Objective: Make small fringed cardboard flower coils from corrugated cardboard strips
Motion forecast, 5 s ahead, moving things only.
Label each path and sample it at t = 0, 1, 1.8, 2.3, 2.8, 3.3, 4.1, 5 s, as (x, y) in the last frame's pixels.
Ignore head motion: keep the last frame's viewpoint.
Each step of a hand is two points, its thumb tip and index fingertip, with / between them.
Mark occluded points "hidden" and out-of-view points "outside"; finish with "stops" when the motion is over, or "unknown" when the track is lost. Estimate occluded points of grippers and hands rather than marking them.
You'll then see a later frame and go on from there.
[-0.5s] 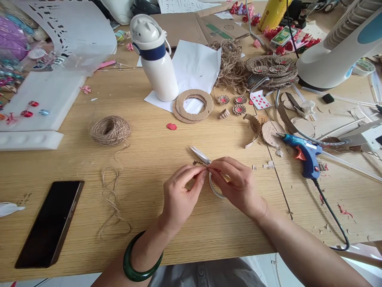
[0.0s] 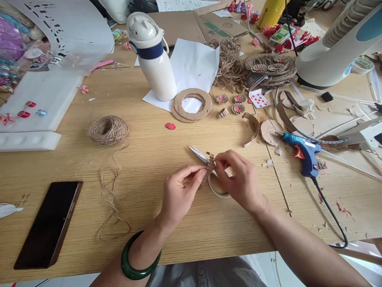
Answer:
long corrugated cardboard strip: (209, 164) (205, 163) (198, 184) (222, 152) (221, 153) (207, 168) (201, 175) (199, 185)
left hand: (205, 171)/(207, 170) (206, 170)/(206, 166) (198, 164)/(203, 165) (206, 171)/(209, 166) (198, 167)/(205, 163) (204, 168)/(205, 166) (206, 170)/(206, 170) (203, 170)/(207, 166)
right hand: (219, 161)/(216, 166) (202, 172)/(207, 175) (197, 180)/(203, 187) (228, 142)/(229, 154) (229, 141)/(229, 153) (209, 160)/(212, 171) (208, 161)/(211, 168) (208, 166)/(204, 167)

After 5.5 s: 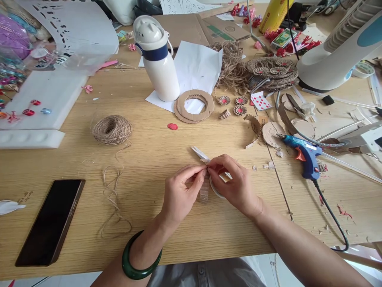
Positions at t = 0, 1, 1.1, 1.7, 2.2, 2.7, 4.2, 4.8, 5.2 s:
white-handled scissors: (213, 168) (213, 168) (213, 168) (213, 168) (213, 168) (213, 168) (213, 168) (214, 168) (238, 148)
long corrugated cardboard strip: (205, 184) (203, 186) (203, 186) (204, 184) (199, 177) (189, 165) (212, 159) (192, 155) (195, 150)
left hand: (205, 172)/(211, 168) (205, 174)/(211, 171) (206, 173)/(210, 170) (206, 170)/(209, 167) (201, 166)/(204, 167) (190, 157)/(192, 158) (202, 165)/(200, 157) (193, 158)/(195, 160) (192, 158)/(194, 163)
right hand: (211, 168)/(209, 169) (212, 170)/(210, 176) (213, 171)/(210, 177) (212, 170)/(209, 173) (234, 151)/(238, 161) (194, 183)/(194, 178) (207, 161)/(214, 165) (223, 178)/(219, 169) (233, 154)/(226, 146)

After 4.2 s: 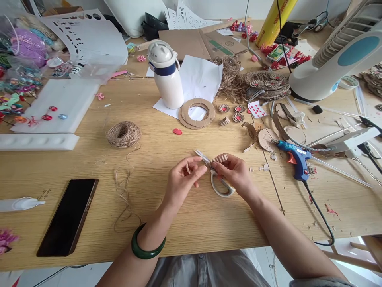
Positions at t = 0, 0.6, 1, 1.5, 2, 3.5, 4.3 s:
white-handled scissors: (216, 171) (215, 170) (237, 152) (228, 172) (218, 175) (218, 172) (217, 187)
long corrugated cardboard strip: (214, 162) (196, 158) (199, 154) (193, 155) (198, 158) (196, 163) (183, 160)
left hand: (205, 167)/(203, 160) (197, 160)/(198, 163) (197, 161)/(198, 165) (190, 158)/(194, 159) (196, 161)/(199, 163) (197, 162)/(200, 163) (185, 157)/(187, 159)
right hand: (210, 163)/(215, 167) (223, 178)/(219, 171) (232, 158)/(226, 150) (228, 187)/(220, 176) (215, 190)/(211, 180) (211, 182)/(213, 181) (207, 155)/(198, 149)

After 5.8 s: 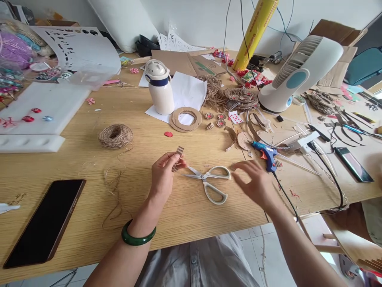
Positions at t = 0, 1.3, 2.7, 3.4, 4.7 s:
long corrugated cardboard strip: (178, 157) (206, 157) (195, 158) (198, 168) (199, 171)
left hand: (180, 155)/(181, 157) (198, 164)/(198, 163) (189, 157)/(188, 157) (196, 163)/(197, 172) (197, 171)/(198, 178)
right hand: (233, 173)/(232, 168) (213, 149)/(215, 151) (206, 156)/(204, 157) (203, 159)/(201, 157) (202, 168)/(194, 162)

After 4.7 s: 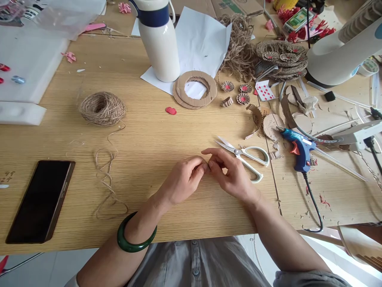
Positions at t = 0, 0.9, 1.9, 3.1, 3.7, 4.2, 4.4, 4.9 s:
long corrugated cardboard strip: (207, 165) (208, 163) (204, 159) (204, 159) (205, 159) (207, 154) (205, 156) (196, 159)
left hand: (205, 165)/(205, 174) (205, 161)/(204, 170) (202, 154)/(204, 160) (201, 153)/(203, 159) (203, 155)/(204, 161) (209, 158)/(210, 158) (204, 154)/(206, 156) (192, 144)/(197, 142)
right hand: (212, 163)/(202, 154) (212, 161)/(204, 146) (205, 157)/(209, 161) (203, 163)/(210, 162) (203, 160)/(208, 160) (208, 156)/(212, 158) (208, 155)/(210, 158) (199, 165)/(197, 167)

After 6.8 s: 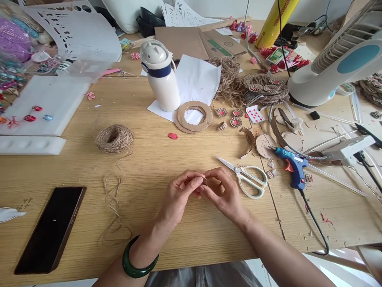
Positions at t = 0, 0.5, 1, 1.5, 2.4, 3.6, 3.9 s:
long corrugated cardboard strip: (204, 181) (202, 176) (202, 178) (203, 178) (201, 176) (197, 177) (196, 177)
right hand: (201, 185)/(204, 180) (205, 180)/(206, 183) (204, 180)/(206, 182) (204, 180)/(205, 184) (206, 177)/(204, 182) (251, 186)/(247, 172) (248, 189)/(246, 172)

